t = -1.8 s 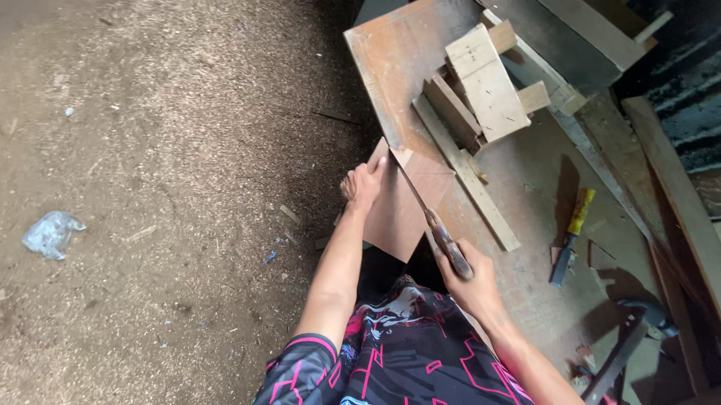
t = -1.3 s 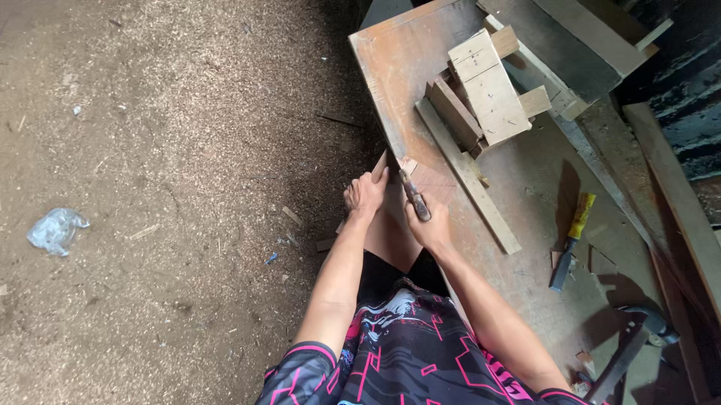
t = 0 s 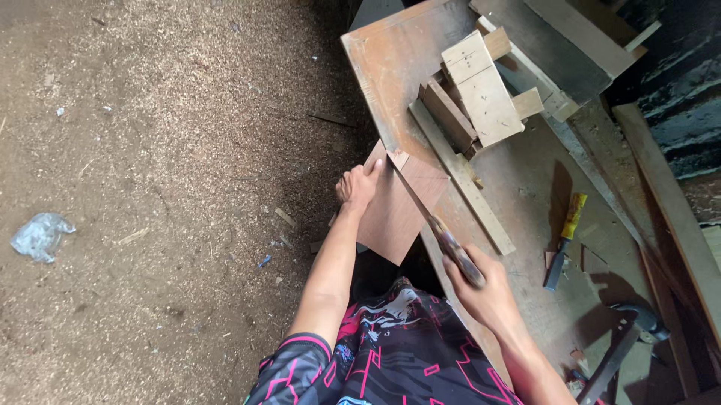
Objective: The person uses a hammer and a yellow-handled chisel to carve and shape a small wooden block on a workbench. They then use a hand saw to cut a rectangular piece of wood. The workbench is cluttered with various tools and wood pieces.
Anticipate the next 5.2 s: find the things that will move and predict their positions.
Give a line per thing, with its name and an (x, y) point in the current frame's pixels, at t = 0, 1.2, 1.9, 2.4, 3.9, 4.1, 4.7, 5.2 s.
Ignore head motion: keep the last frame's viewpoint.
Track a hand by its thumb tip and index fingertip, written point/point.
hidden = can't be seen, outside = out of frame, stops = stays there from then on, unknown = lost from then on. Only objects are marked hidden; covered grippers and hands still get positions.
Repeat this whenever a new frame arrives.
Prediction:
hand saw with wooden handle: (433, 220) (416, 201) (415, 207) (402, 177) (427, 214) (436, 214) (401, 180) (423, 185)
right hand: (446, 257)/(451, 254) (428, 227)/(428, 220) (422, 238)/(433, 241) (407, 199)/(411, 200) (435, 251)/(442, 251) (449, 247)/(456, 251) (401, 202)/(408, 207) (432, 207)/(437, 212)

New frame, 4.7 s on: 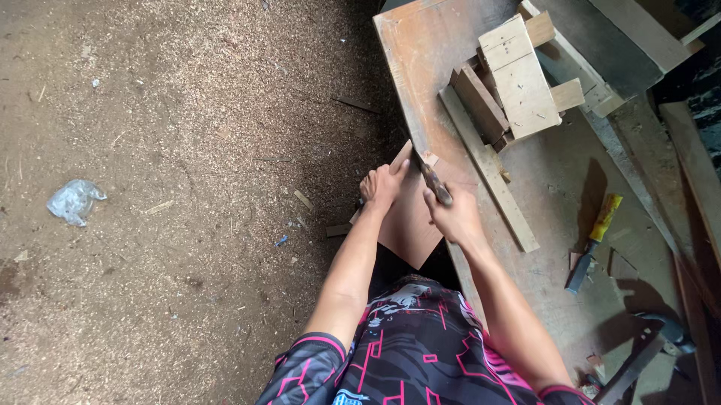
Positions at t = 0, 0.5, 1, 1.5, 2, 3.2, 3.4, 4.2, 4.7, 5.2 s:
hand saw with wooden handle: (426, 170) (448, 176) (424, 165) (442, 180) (427, 176) (445, 175) (437, 167) (451, 189) (424, 161) (455, 192)
right hand: (424, 191)/(430, 198) (456, 199)/(460, 205) (422, 181)/(428, 190) (443, 199)/(450, 209) (429, 198)/(437, 200) (449, 190)/(454, 194) (437, 181)/(440, 186) (460, 210)/(467, 226) (426, 172)/(426, 170) (463, 207)/(470, 226)

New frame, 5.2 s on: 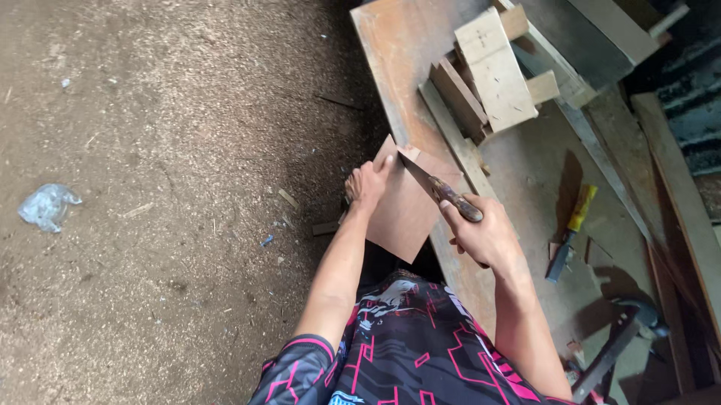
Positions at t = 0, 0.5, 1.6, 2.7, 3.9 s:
hand saw with wooden handle: (435, 186) (406, 162) (420, 178) (431, 184) (407, 154)
right hand: (443, 200)/(451, 219) (405, 174)/(411, 186) (421, 200)/(435, 222) (441, 199)/(450, 216) (408, 164)/(416, 182)

